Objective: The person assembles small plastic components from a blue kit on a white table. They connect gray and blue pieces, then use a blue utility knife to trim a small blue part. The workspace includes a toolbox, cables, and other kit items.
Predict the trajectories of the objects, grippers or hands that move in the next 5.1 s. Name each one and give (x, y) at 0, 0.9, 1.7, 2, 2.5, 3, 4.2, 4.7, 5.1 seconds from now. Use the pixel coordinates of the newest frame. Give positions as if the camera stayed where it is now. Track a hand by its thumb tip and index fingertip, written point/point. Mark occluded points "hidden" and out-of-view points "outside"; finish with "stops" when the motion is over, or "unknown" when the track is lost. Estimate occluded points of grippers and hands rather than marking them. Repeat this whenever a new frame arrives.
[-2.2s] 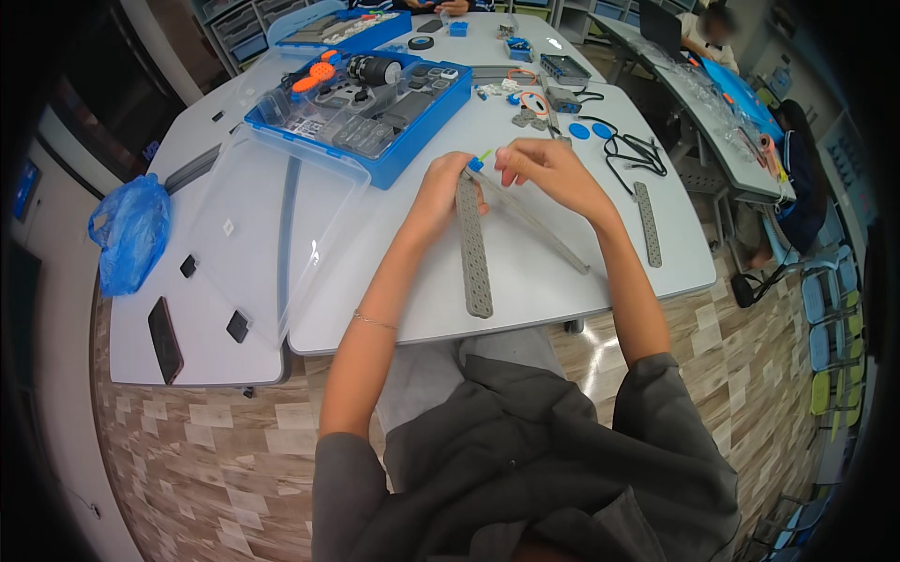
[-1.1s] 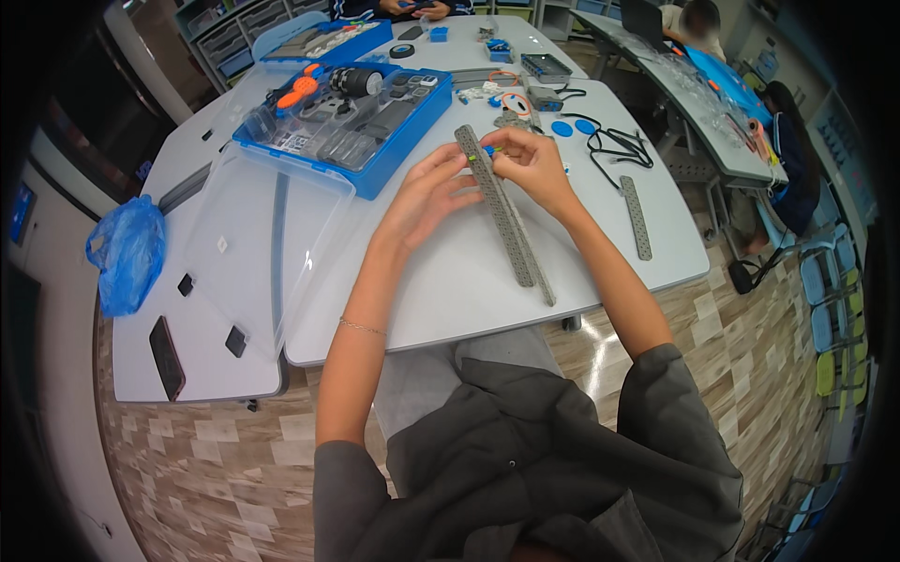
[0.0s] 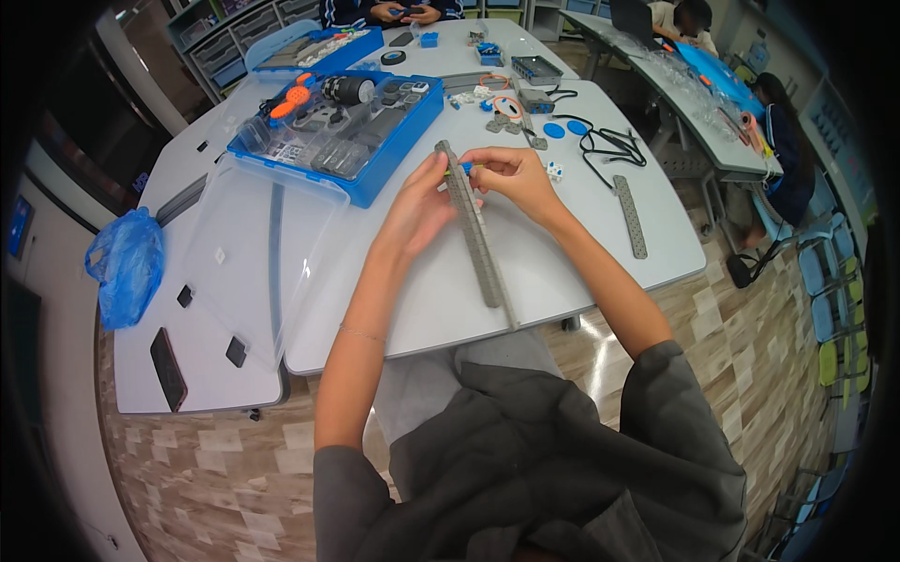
gray perforated beam assembly with green axle and blue collars: (475, 228) (428, 224) (426, 220) (432, 227) (437, 184) (450, 197) (463, 175) (438, 187) (454, 181)
left hand: (440, 151)/(460, 159) (461, 168)/(467, 181) (459, 168)/(466, 181) (450, 157)/(456, 157) (393, 137)/(397, 134) (405, 156)/(404, 161) (415, 140)/(423, 130) (418, 138)/(442, 130) (419, 139)/(432, 122)
right hand: (471, 173)/(461, 160) (463, 201)/(468, 182) (459, 201)/(467, 183) (461, 177)/(462, 158) (479, 152)/(473, 148) (449, 207)/(444, 212) (470, 160)/(461, 171) (470, 164)/(464, 170) (446, 167)/(461, 125)

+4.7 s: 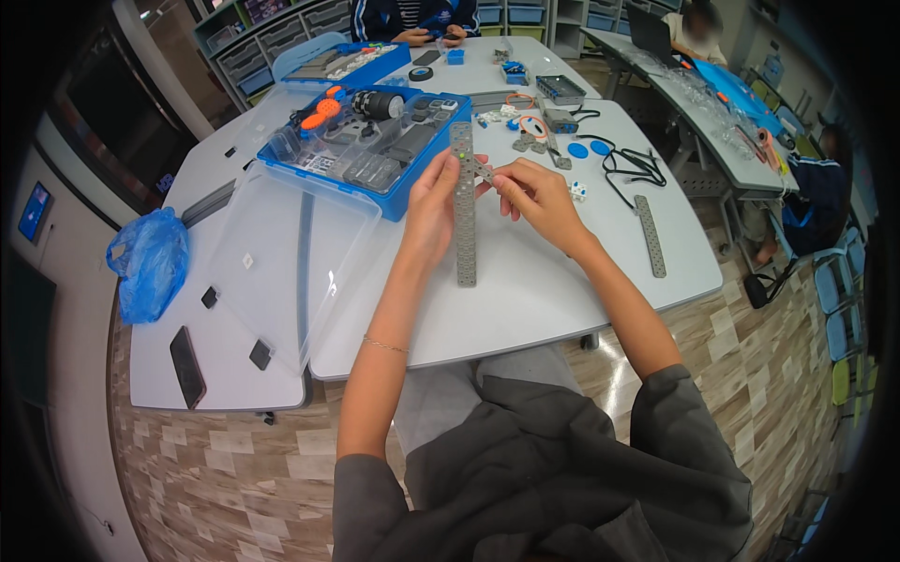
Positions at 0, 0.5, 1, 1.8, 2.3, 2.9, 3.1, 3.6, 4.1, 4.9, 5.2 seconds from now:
gray perforated beam assembly with green axle and blue collars: (467, 204) (483, 198) (479, 169) (465, 188) (464, 178) (528, 231) (526, 235) (503, 222) (512, 236) (510, 240) (513, 247)
left hand: (449, 155)/(471, 149) (451, 157)/(462, 140) (470, 168)/(469, 122) (439, 195)/(470, 128) (451, 177)/(467, 124) (474, 170)/(485, 170) (486, 189)/(487, 206) (477, 190)/(465, 205) (458, 159)/(461, 152) (451, 194)/(451, 180) (445, 194)/(445, 181)
right hand: (498, 182)/(492, 188) (476, 185)/(490, 144) (481, 187)/(473, 125) (464, 209)/(452, 171) (449, 197)/(471, 164) (471, 224)/(478, 195) (483, 235)/(479, 213) (494, 237)/(509, 215) (483, 250)/(503, 231) (477, 257)/(497, 237) (478, 262)/(499, 242)

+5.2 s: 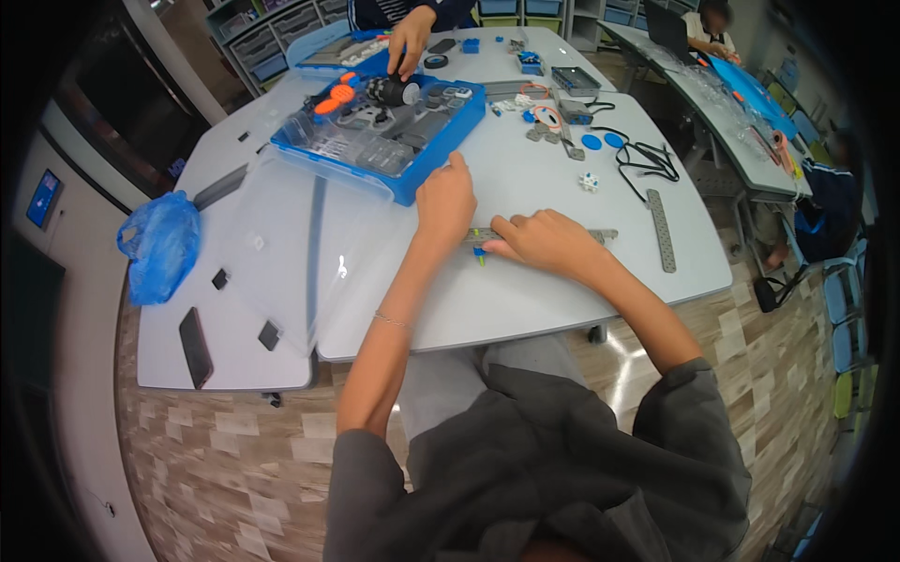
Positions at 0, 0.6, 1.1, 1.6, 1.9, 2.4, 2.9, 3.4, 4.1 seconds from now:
gray perforated beam assembly with green axle and blue collars: (523, 236) (519, 236) (517, 230) (542, 201) (545, 202) (515, 164) (512, 158) (511, 164) (508, 169)
left hand: (457, 181)/(457, 168) (440, 179)/(434, 169) (457, 167)/(448, 173) (489, 170)/(497, 172) (482, 170)/(494, 172) (492, 177)/(492, 168) (508, 190)/(497, 168) (506, 197)/(500, 171) (502, 204)/(499, 182)
right hand: (488, 249)/(510, 230) (489, 255)/(510, 234) (490, 242)/(509, 227) (517, 160)/(511, 196) (520, 163)/(514, 201) (513, 165)/(517, 166) (520, 171)/(523, 150) (520, 201)/(522, 175) (519, 206)/(523, 185)

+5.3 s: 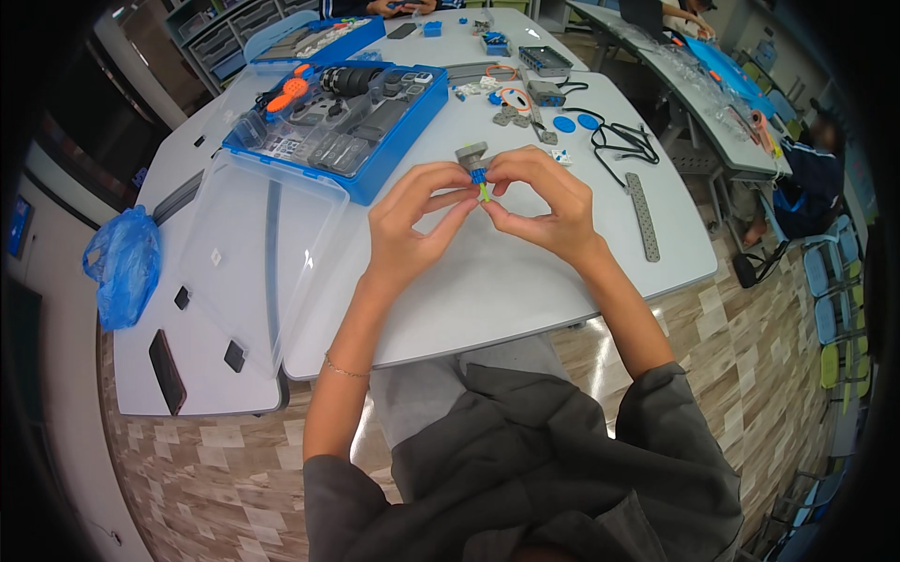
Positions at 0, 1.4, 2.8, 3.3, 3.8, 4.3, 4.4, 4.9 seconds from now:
right hand: (491, 201)/(494, 175) (493, 203)/(490, 179) (494, 209)/(496, 191) (481, 218)/(485, 205) (494, 204)/(496, 184) (493, 207)/(497, 187) (494, 205)/(498, 186) (492, 205)/(492, 182)

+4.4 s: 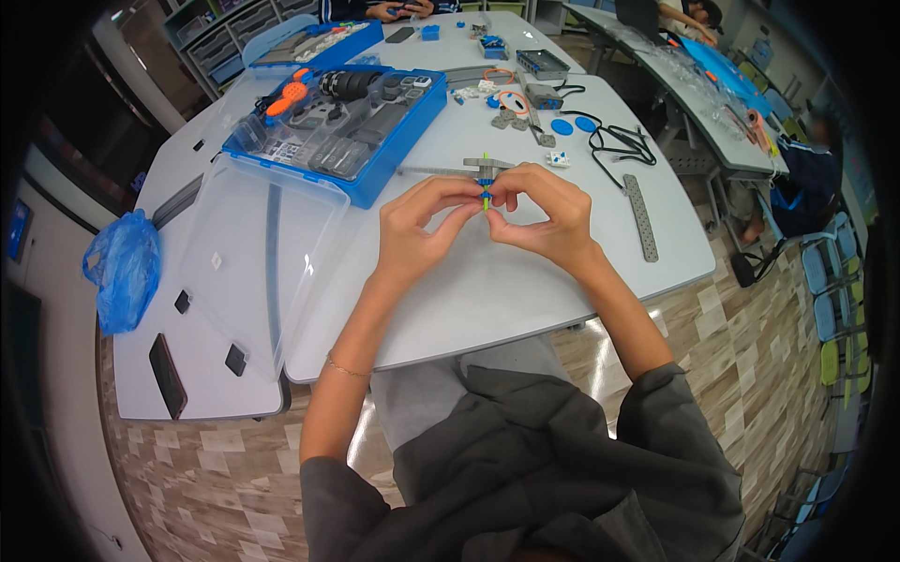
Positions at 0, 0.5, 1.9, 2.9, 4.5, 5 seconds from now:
gray perforated beam assembly with green axle and blue collars: (480, 170) (475, 165) (477, 170) (476, 163) (548, 474) (574, 493)
left hand: (474, 207)/(478, 188) (474, 208)/(474, 182) (472, 214)/(472, 196) (478, 207)/(475, 188) (522, 493)/(537, 501) (538, 505)/(576, 499)
right hand: (494, 208)/(498, 189) (492, 207)/(492, 185) (492, 210)/(494, 197) (491, 204)/(493, 195) (536, 512)/(536, 478) (562, 518)/(557, 489)

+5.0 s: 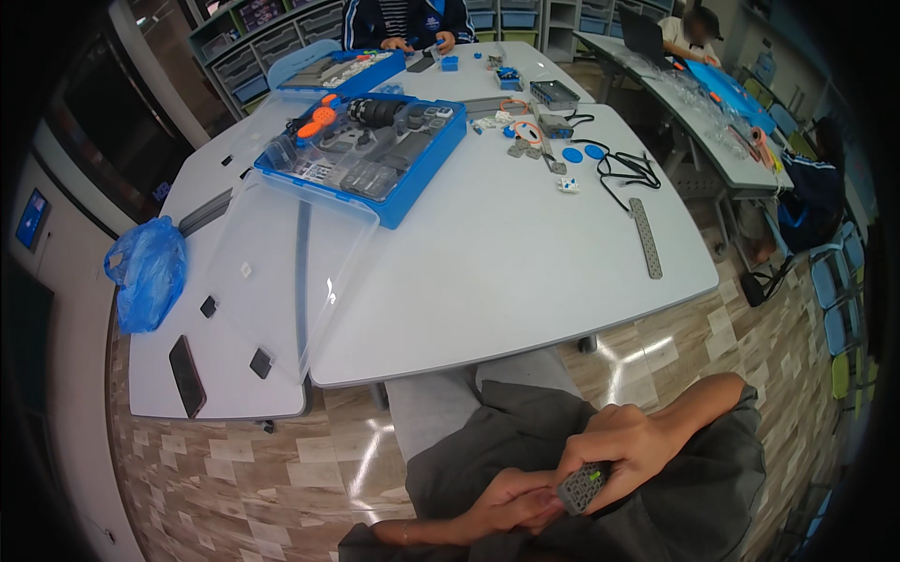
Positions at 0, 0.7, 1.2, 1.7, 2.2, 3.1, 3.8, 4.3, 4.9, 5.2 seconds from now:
gray perforated beam assembly with green axle and blue collars: (582, 486) (563, 205) (536, 197) (528, 214) (534, 212) (538, 200) (576, 452) (573, 482) (587, 480) (587, 503)
left hand: (548, 499)/(583, 494) (505, 167)/(497, 176) (476, 142)/(479, 175) (482, 164)/(466, 173) (486, 170)/(474, 173) (504, 175)/(503, 225) (553, 511)/(564, 497) (537, 497)/(529, 521) (539, 531)/(520, 546) (542, 522)/(527, 538)
right hand: (571, 510)/(565, 479) (508, 136)/(520, 157) (487, 137)/(501, 150) (481, 145)/(493, 165) (483, 150)/(501, 170) (481, 168)/(519, 192) (542, 486)/(553, 471) (563, 509)/(542, 478) (581, 536)/(556, 501) (584, 531)/(569, 496)

